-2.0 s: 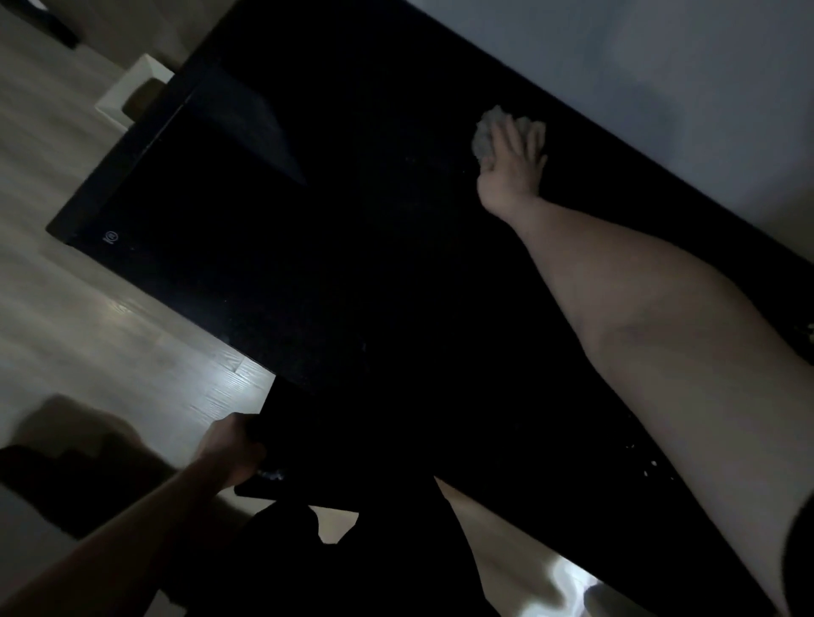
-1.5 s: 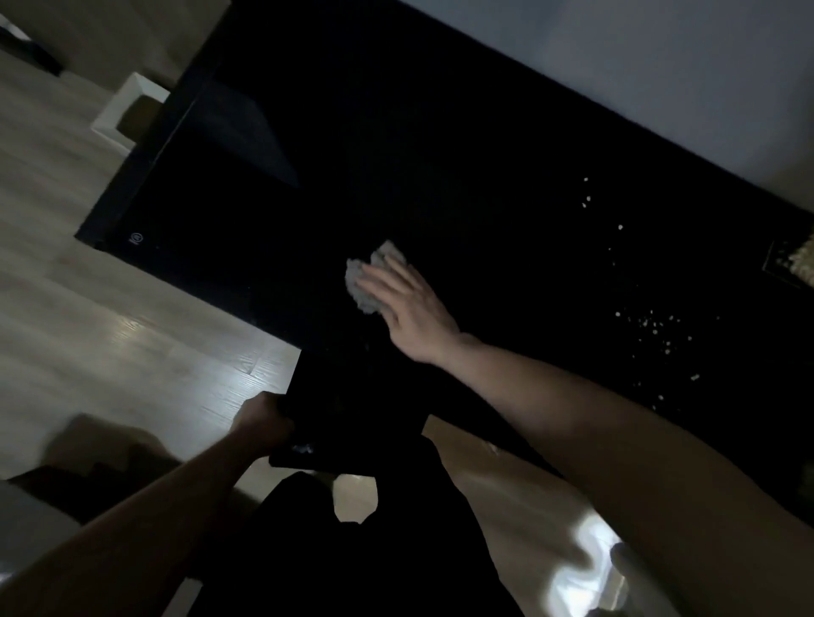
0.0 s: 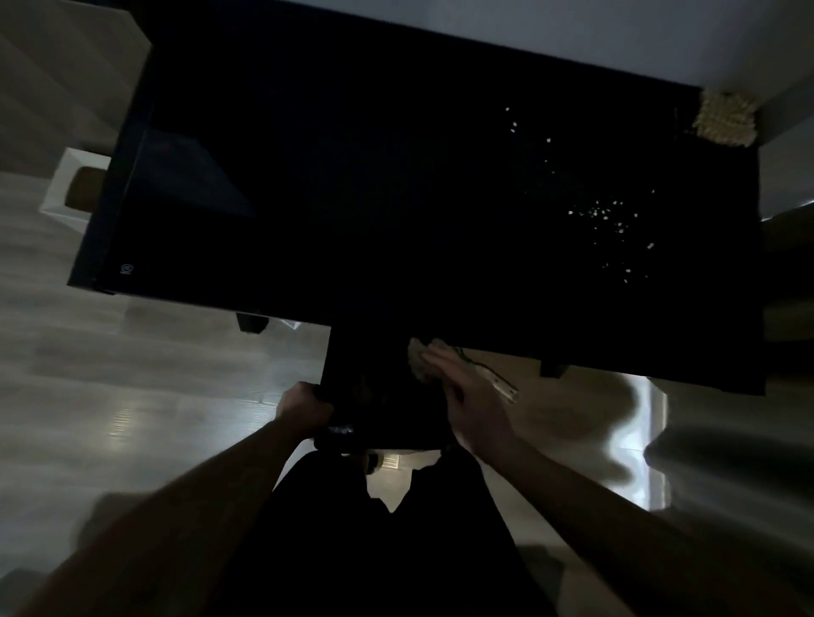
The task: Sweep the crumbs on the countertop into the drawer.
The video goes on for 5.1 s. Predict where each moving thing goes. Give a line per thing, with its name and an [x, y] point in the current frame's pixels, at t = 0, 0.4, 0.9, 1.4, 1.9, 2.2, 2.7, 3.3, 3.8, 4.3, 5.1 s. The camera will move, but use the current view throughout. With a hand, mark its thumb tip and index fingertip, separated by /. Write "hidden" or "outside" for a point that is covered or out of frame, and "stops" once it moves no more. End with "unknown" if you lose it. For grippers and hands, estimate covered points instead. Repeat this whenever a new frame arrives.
crumpled grey wiping cloth: [426, 359] [619, 269] [657, 251] [515, 344] [628, 246] [626, 216] [522, 338] [610, 195] [540, 277] [544, 350] [638, 181]
black square drawer tray: [384, 388] [444, 392] [472, 389] [488, 395] stops
small pale crumbs: [610, 219] [610, 219] [610, 219] [610, 219] [610, 219] [593, 215] [515, 130] stops
left hand: [330, 405]/[330, 412] [395, 413]/[388, 416] [429, 418]/[427, 417] [451, 418]/[437, 417] [453, 414]/[441, 417] [451, 414]/[439, 416] [452, 413]/[440, 410] [451, 415]/[439, 416] [450, 413]/[437, 411] [452, 413]/[439, 415] [447, 413]/[445, 415]
right hand: [448, 378]/[428, 350] [630, 289]/[627, 264] [647, 283]/[647, 250] [532, 361]/[506, 340] [646, 269]/[633, 237] [620, 241]/[622, 208] [537, 357]/[515, 337] [621, 214]/[608, 185] [552, 300]/[530, 279] [569, 361]/[544, 343] [634, 208]/[626, 178]

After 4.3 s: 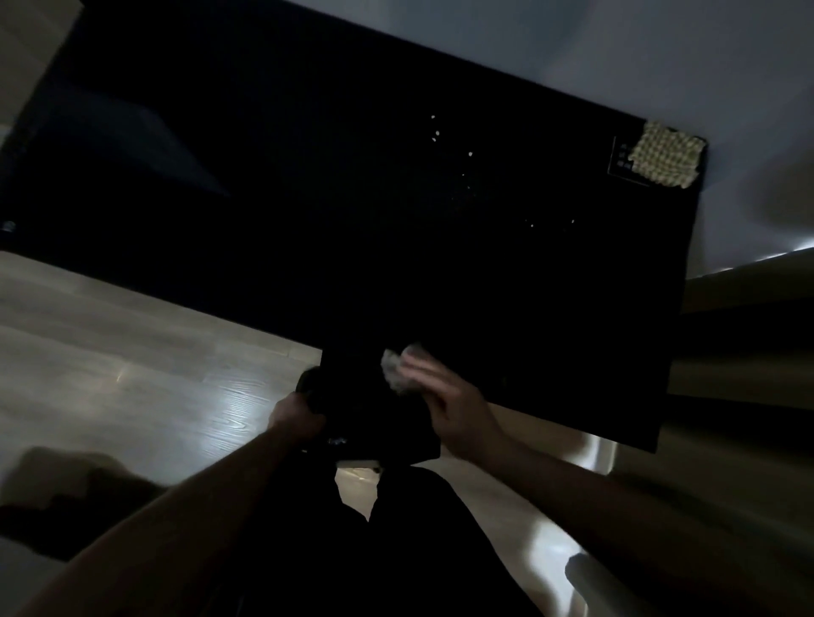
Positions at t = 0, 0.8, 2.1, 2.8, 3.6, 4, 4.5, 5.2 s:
crumpled grey wiping cloth: [401, 369] [555, 207] [431, 281] [576, 287] [398, 326] [494, 167] [437, 200] [387, 338]
right hand: [423, 384]/[403, 362] [547, 235]/[548, 203] [438, 308]/[424, 277] [579, 314]/[575, 283] [425, 346]/[400, 322] [502, 187]/[495, 158] [446, 230]/[432, 199] [414, 354]/[390, 328]

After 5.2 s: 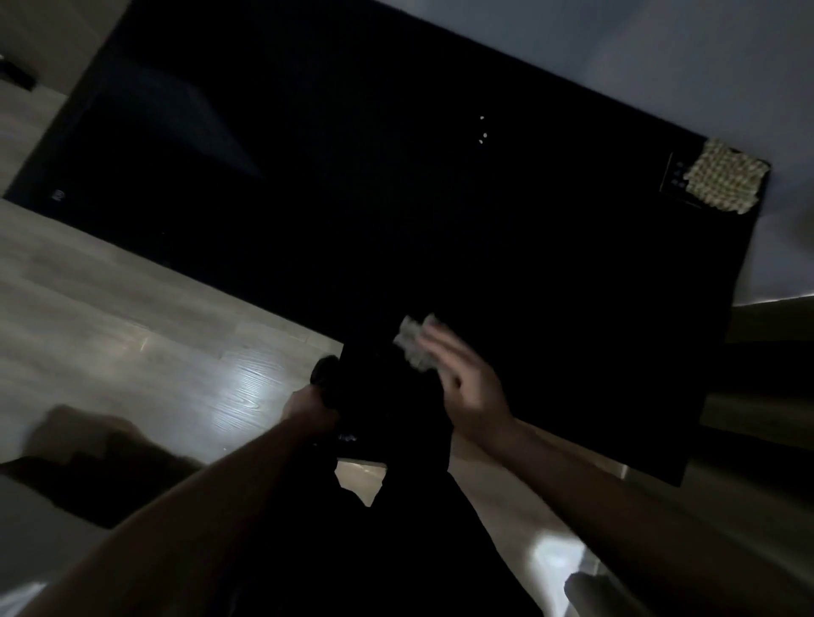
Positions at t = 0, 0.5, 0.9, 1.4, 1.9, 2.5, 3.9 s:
crumpled grey wiping cloth: [417, 342] [437, 316] [409, 304] [504, 106] [426, 174] [358, 375] [376, 238]
black square drawer tray: [392, 405] [390, 407] [383, 403] [368, 404] [361, 393] [353, 398] [273, 389]
left hand: [334, 412]/[330, 408] [332, 419]/[325, 409] [322, 409]/[319, 403] [307, 405]/[311, 396] [304, 401]/[306, 396] [295, 409]/[298, 407] [211, 376]/[222, 373]
right hand: [443, 361]/[422, 332] [449, 343]/[428, 313] [433, 329]/[412, 302] [509, 130]/[512, 95] [441, 201]/[423, 180] [385, 391]/[359, 371] [387, 267]/[381, 234]

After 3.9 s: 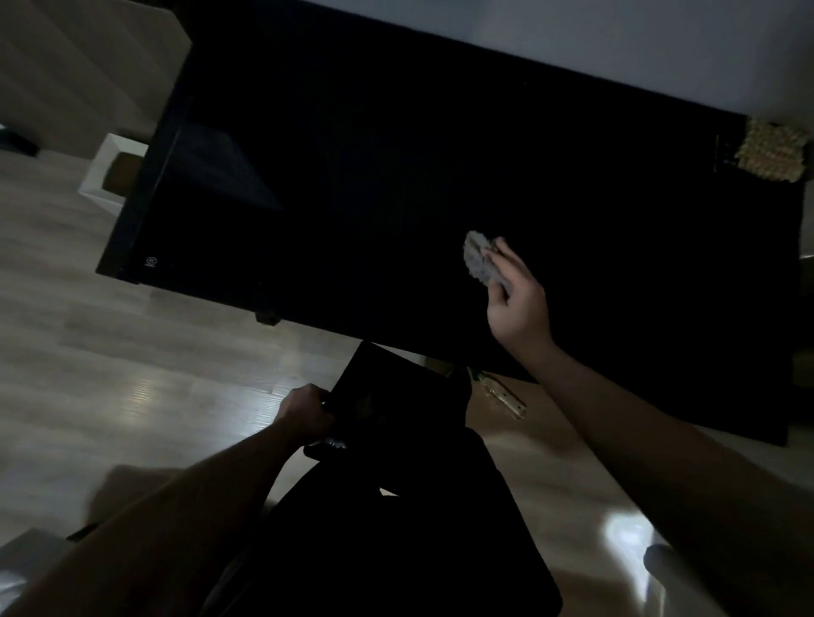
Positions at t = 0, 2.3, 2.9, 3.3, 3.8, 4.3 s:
crumpled grey wiping cloth: [482, 258] [476, 90] [388, 399] [523, 260] [366, 352] [466, 157]
black square drawer tray: [388, 417] [389, 396] [375, 389] [373, 391] [355, 396] [338, 385]
left hand: [329, 415]/[335, 410] [326, 415]/[320, 415] [325, 403]/[329, 406] [317, 401]/[324, 396] [304, 405]/[308, 404] [281, 403]/[284, 406]
right hand: [498, 285]/[487, 254] [483, 117]/[475, 87] [399, 399]/[380, 386] [528, 283]/[521, 253] [394, 364]/[367, 350] [470, 173]/[467, 146]

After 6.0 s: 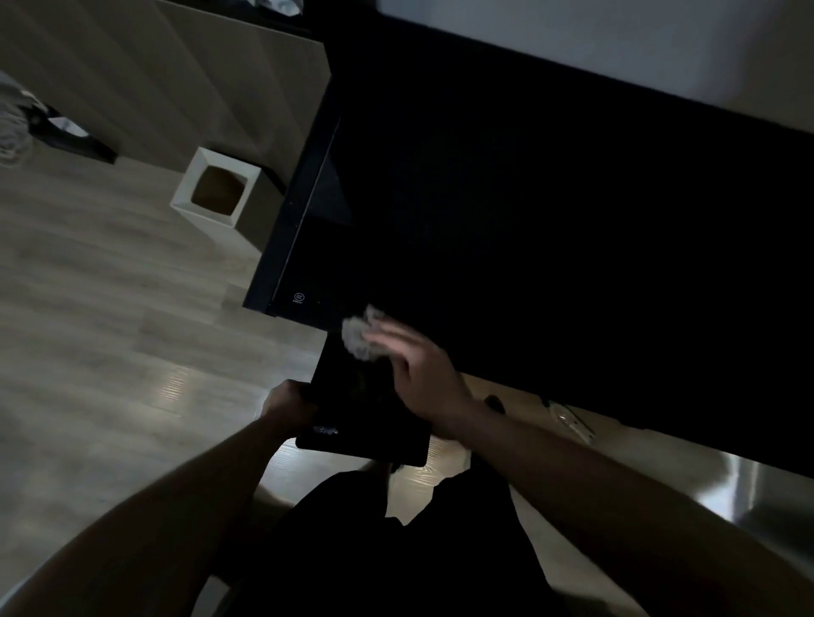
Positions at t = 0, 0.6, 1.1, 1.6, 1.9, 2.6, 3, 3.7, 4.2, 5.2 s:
crumpled grey wiping cloth: [362, 335] [323, 329] [524, 357] [706, 352] [612, 367] [703, 240] [625, 372] [702, 473] outside [515, 395]
black square drawer tray: [365, 401] [345, 394] [400, 412] [491, 451] [537, 458] [582, 459] [585, 456] [603, 480] [596, 490] [365, 483]
left hand: [314, 403]/[319, 407] [294, 396]/[297, 395] [344, 407]/[343, 404] [425, 443]/[423, 440] [469, 463]/[466, 463] [514, 462]/[513, 466] [515, 452]/[513, 453] [521, 466]/[523, 478] [520, 488]/[515, 486] [303, 487]/[305, 494]
right hand: [398, 350]/[370, 330] [354, 351]/[310, 337] [546, 388]/[534, 354] [704, 376]/[710, 346] [629, 392]/[600, 368] [698, 263]/[693, 233] [639, 393]/[610, 378] [716, 500]/[708, 469] outside [528, 415]/[525, 387]

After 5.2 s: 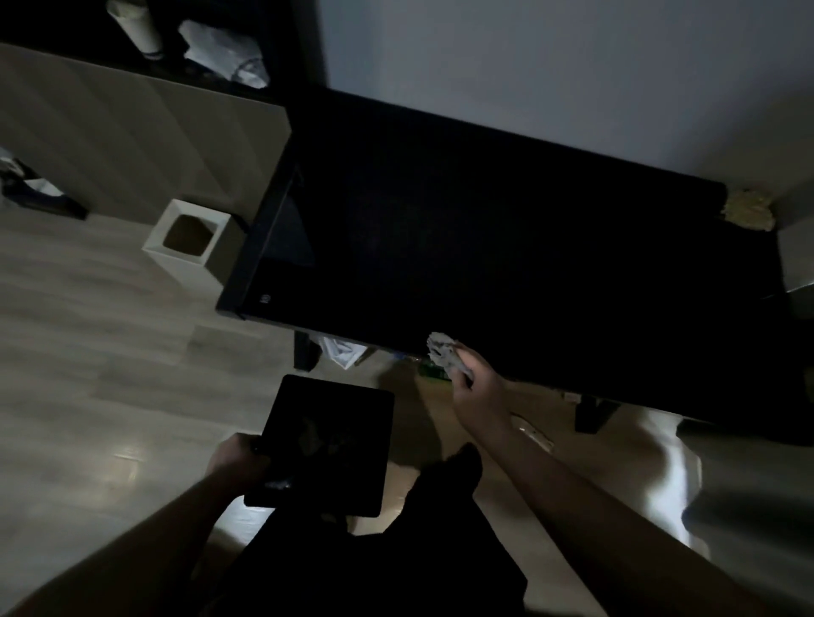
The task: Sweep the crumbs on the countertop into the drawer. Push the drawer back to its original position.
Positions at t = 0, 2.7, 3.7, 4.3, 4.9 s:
crumpled grey wiping cloth: [446, 355] [295, 178] [387, 288] [538, 291] [642, 227]
black square drawer tray: [324, 445] [245, 280] [223, 266] [223, 266] hidden
left hand: [269, 462]/[270, 468] [219, 276]/[215, 272] [373, 281]/[375, 279] [531, 273]/[524, 274] [652, 213]/[644, 211]
right hand: [457, 367]/[454, 349] [288, 200]/[294, 175] [411, 286]/[400, 280] [579, 290]/[568, 297] [619, 264]/[626, 239]

